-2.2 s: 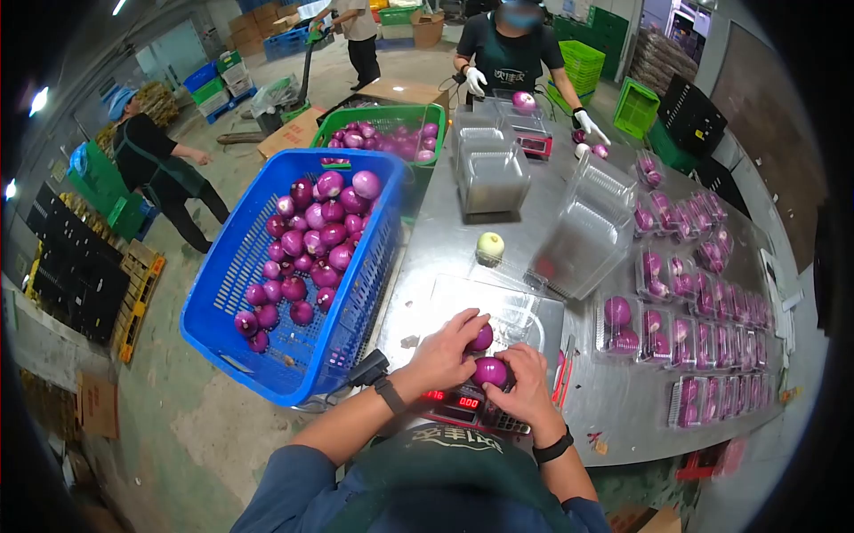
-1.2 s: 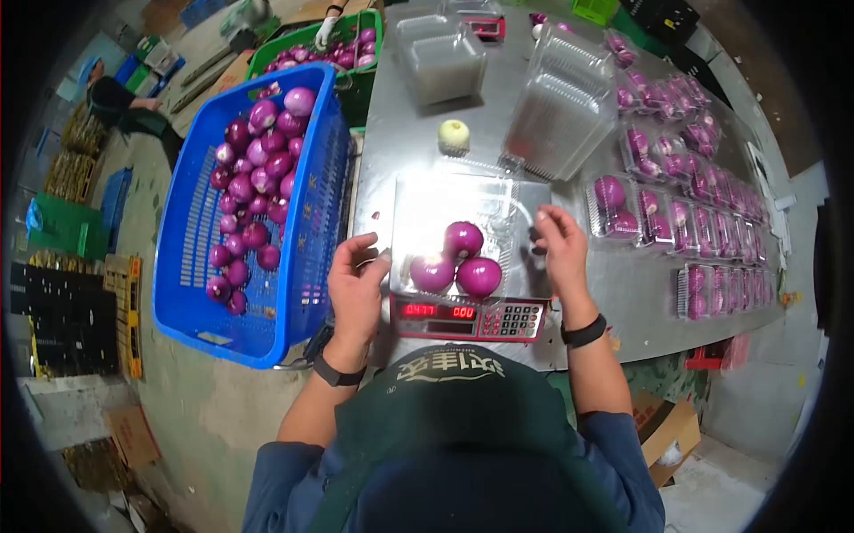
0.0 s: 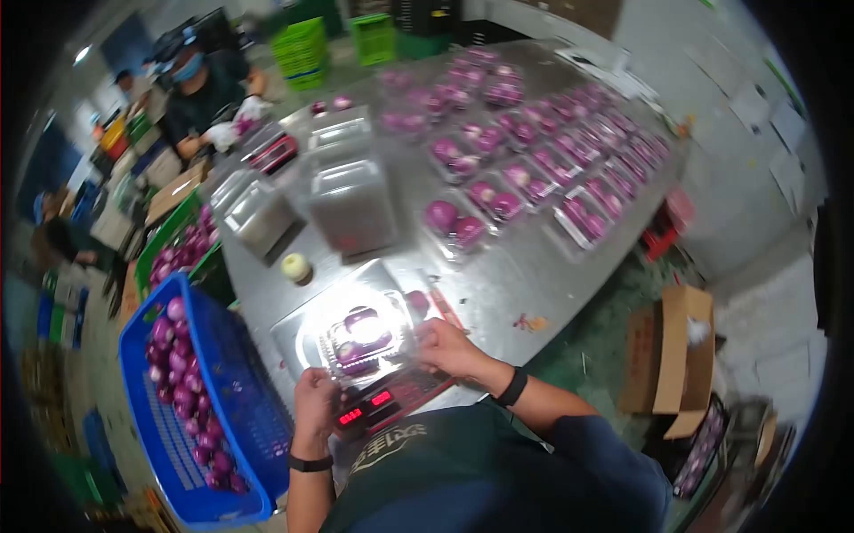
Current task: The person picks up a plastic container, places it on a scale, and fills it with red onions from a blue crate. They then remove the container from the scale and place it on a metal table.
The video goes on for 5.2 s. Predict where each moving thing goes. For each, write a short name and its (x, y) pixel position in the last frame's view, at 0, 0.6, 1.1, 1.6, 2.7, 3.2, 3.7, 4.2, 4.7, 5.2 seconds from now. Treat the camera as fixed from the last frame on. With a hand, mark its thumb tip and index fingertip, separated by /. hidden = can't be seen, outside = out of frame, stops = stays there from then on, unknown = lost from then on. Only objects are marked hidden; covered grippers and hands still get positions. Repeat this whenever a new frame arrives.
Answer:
clear plastic clamshell container: (366, 338) (502, 292) (552, 239) stops
clear plastic clamshell container: hidden hidden hidden (351, 216) (336, 346) stops
red onion: (362, 324) (513, 270) hidden hidden hidden hidden hidden hidden hidden hidden
red onion: (382, 342) (518, 297) hidden hidden hidden hidden hidden hidden hidden hidden
red onion: (352, 357) (489, 288) hidden hidden hidden hidden hidden hidden hidden hidden
red onion: hidden hidden hidden hidden hidden (221, 388) (301, 357) (323, 343) (350, 325) (354, 350)
red onion: hidden hidden hidden hidden hidden hidden hidden hidden (165, 429) (279, 366)
red onion: hidden hidden hidden hidden hidden hidden hidden (252, 432) (200, 459) (318, 404)
left hand: (338, 384)/(330, 377) (431, 345)/(423, 334) (398, 377)/(386, 365) (238, 525)/(231, 524) (191, 440)/(187, 434) (205, 410)/(202, 404) (241, 424)/(232, 424) (236, 410)/(231, 410) (153, 443)/(162, 419) (282, 373)/(262, 356)
right hand: (415, 357)/(415, 336) (531, 283)/(521, 288) (493, 225)/(498, 203) (332, 194)/(342, 187) (282, 404)/(271, 386) (208, 413)/(196, 379) (276, 375)/(280, 337) (301, 362)/(304, 322) (328, 346)/(329, 307) (345, 381)/(339, 341)

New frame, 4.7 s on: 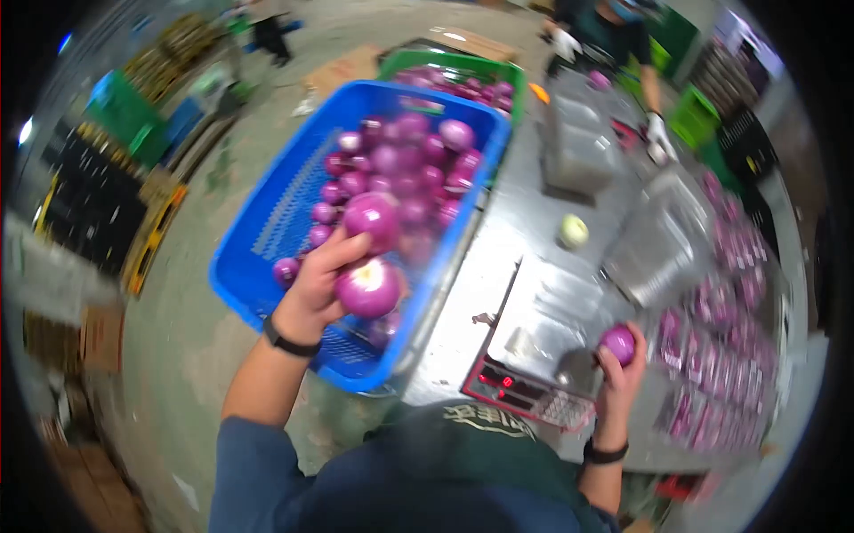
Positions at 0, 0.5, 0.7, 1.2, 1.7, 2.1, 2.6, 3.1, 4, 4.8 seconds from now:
clear plastic clamshell container: (554, 330) (554, 330) (554, 330) (554, 330) (549, 330) (546, 348) (548, 345) (582, 388) (658, 408) (658, 408)
red onion: (617, 346) (593, 360) (580, 362) (565, 371) (565, 371) (563, 373) (567, 369) (598, 420) hidden hidden
red onion: (372, 221) (560, 316) (574, 317) (564, 338) (564, 338) (567, 337) (570, 337) (614, 392) hidden hidden
red onion: (368, 286) (540, 370) (538, 364) (533, 351) (533, 351) (533, 347) (536, 351) (589, 391) hidden hidden
left hand: (353, 224)/(389, 213) (582, 337)/(561, 294) (589, 339)/(580, 294) (545, 348)/(554, 323) (535, 340)/(525, 311) (511, 364)/(509, 362) (506, 358)/(502, 350) (570, 393)/(574, 378) (491, 385)/(489, 362) (288, 263)/(284, 253)
right hand: (606, 349)/(627, 324) (583, 381)/(608, 351) (578, 381)/(598, 353) (610, 359)/(621, 349) (606, 304)/(616, 291) (576, 409)/(597, 363) (586, 397)/(590, 383) (624, 421)/(630, 403) (689, 357)/(702, 347) (681, 255)/(694, 265)

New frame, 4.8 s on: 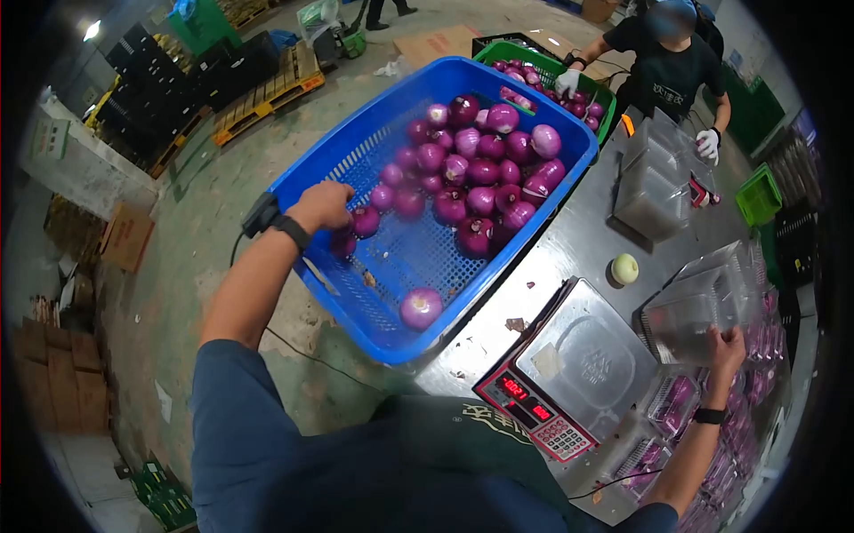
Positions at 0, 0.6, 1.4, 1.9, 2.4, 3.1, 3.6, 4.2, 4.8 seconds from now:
clear plastic clamshell container: (687, 326) (584, 359) stops
red onion: (363, 221) (362, 216) (587, 344) (586, 351) (582, 355) (606, 378) (626, 412) (604, 410) (589, 399)
red onion: hidden hidden hidden hidden hidden (404, 154) (540, 180) (616, 365) (602, 370)
red onion: hidden hidden hidden hidden hidden (395, 176) (498, 217) (546, 314) (570, 374)
left hand: (346, 215)/(345, 203) (375, 214)/(366, 212) (390, 192)/(389, 179) (399, 182)/(394, 165) (414, 170)/(401, 145) (405, 156)/(412, 152) (534, 190)/(549, 153) (604, 382)/(633, 360) (567, 354)/(570, 337)
right hand: (716, 328)/(723, 343) (547, 389)/(570, 373) (578, 345)/(608, 327) (571, 351)/(602, 335) (570, 353)/(600, 339) (608, 374)/(626, 363) (618, 423)/(642, 401) (589, 421)/(626, 406) (630, 407)/(636, 403)

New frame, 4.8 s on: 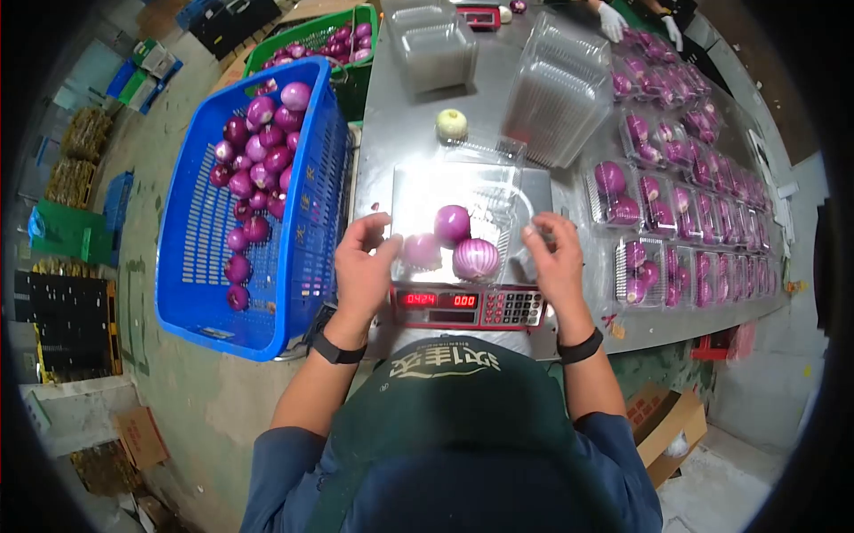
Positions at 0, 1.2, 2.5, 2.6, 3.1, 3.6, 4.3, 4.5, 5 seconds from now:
clear plastic clamshell container: (456, 227) (454, 251) (595, 272) stops
clear plastic clamshell container: hidden hidden hidden hidden (541, 121) (522, 107) (460, 220) stops
red onion: (475, 259) (483, 269) (608, 297) hidden hidden hidden hidden hidden hidden
red onion: (452, 224) (456, 232) (627, 277) hidden hidden hidden hidden hidden hidden
red onion: (420, 252) (430, 263) (607, 262) hidden hidden hidden hidden hidden hidden
large red onion: hidden hidden hidden hidden hidden (227, 266) (220, 217) (232, 207) (260, 211)
left hand: (397, 239)/(389, 223) (405, 279)/(400, 268) (359, 290)/(354, 271) (319, 292)/(312, 274) (190, 296)/(188, 297) (223, 262)/(221, 258) (205, 215)/(229, 206) (208, 208)/(251, 183) (257, 216)/(281, 187)
right hand: (525, 233)/(535, 224) (502, 293)/(511, 265) (626, 276)/(648, 266) (624, 238)/(642, 226) (554, 89)/(561, 85) (535, 140)/(549, 136) (335, 241)/(338, 204) (249, 244)/(236, 172) (272, 215)/(278, 177)

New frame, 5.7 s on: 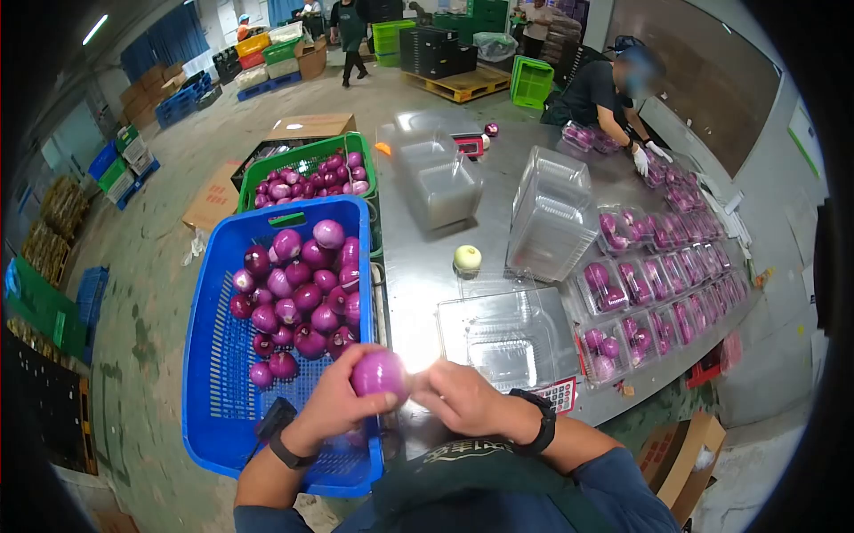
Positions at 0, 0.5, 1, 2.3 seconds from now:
large red onion: (379, 378) (393, 383) (494, 357) (546, 350)
left hand: (394, 398)/(385, 354) (406, 399)/(398, 361) (285, 361)/(270, 349) (522, 394)/(511, 354)
right hand: (417, 399)/(419, 392) (410, 418)/(414, 353) (508, 357)/(486, 335) (541, 373)/(553, 325)

